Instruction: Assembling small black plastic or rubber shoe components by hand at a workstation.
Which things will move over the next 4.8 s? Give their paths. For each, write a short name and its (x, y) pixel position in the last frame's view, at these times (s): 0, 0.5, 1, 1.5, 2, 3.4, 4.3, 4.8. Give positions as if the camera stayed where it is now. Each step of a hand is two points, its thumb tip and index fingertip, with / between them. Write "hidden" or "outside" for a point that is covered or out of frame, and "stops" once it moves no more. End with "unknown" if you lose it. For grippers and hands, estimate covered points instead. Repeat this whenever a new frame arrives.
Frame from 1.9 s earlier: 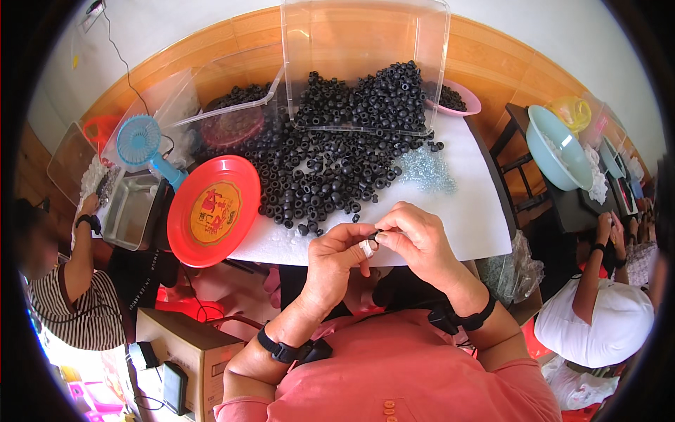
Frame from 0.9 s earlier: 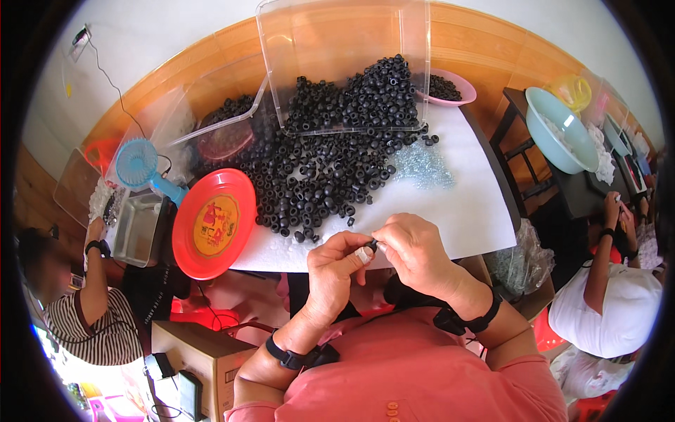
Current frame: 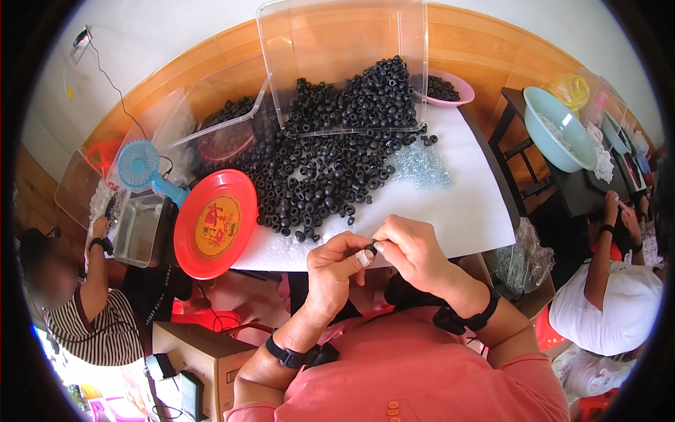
right hand: (379, 243)/(384, 240) (378, 244)/(386, 244) (383, 251)/(389, 250) (384, 251)/(389, 250) (386, 250)/(389, 247) (392, 249)/(389, 245) stops

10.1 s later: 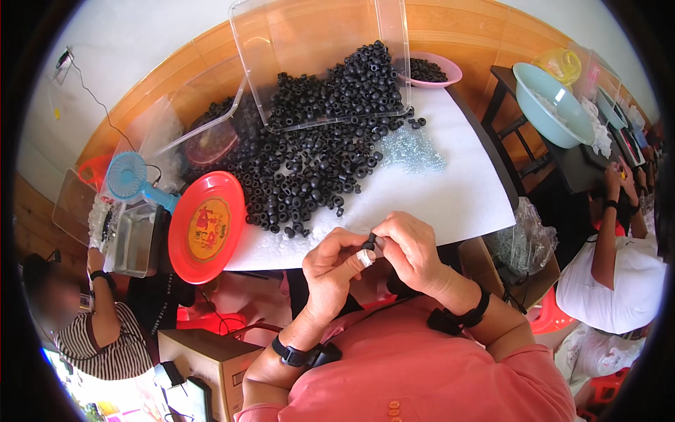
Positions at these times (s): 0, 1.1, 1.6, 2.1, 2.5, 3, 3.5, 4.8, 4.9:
black rounded plastic shell: (368, 245) (356, 227) (356, 226) (355, 224) (354, 225) (352, 227) hidden (363, 231) (362, 231)
small black ring insert: (372, 237) (360, 219) (359, 216) (359, 216) (357, 219) hidden hidden (348, 216) (346, 216)
left hand: (371, 253)/(367, 240) (354, 232)/(359, 218) (354, 230)/(358, 218) (351, 227)/(355, 217) unknown
right hand: (386, 239)/(382, 236) (362, 222)/(370, 220) (362, 220)/(367, 215) (365, 217)/(369, 214) (365, 218)/(366, 216) (358, 226)/(361, 216) (351, 227)/(349, 220) (355, 215)/(350, 209) (354, 213)/(348, 206)

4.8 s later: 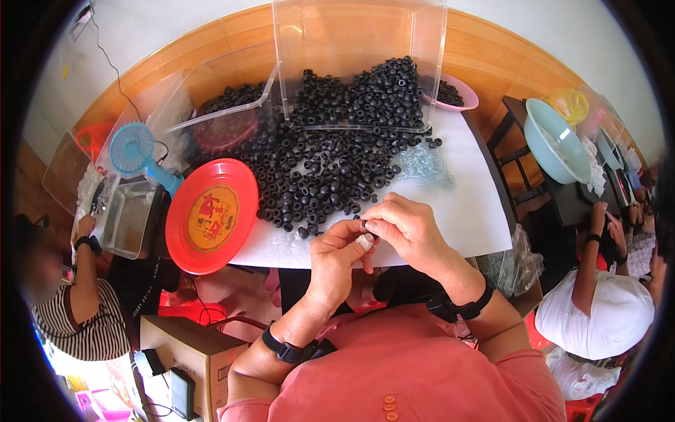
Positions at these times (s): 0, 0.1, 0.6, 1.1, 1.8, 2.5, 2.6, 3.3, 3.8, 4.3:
right hand: (371, 224)/(367, 217) (371, 221)/(366, 214) (376, 231)/(374, 223) (376, 222)/(373, 214) (374, 219)/(372, 215) (374, 223)/(371, 217) (376, 225)/(371, 217) (385, 233)/(381, 228) (385, 231)/(379, 226) (386, 236)/(380, 231)

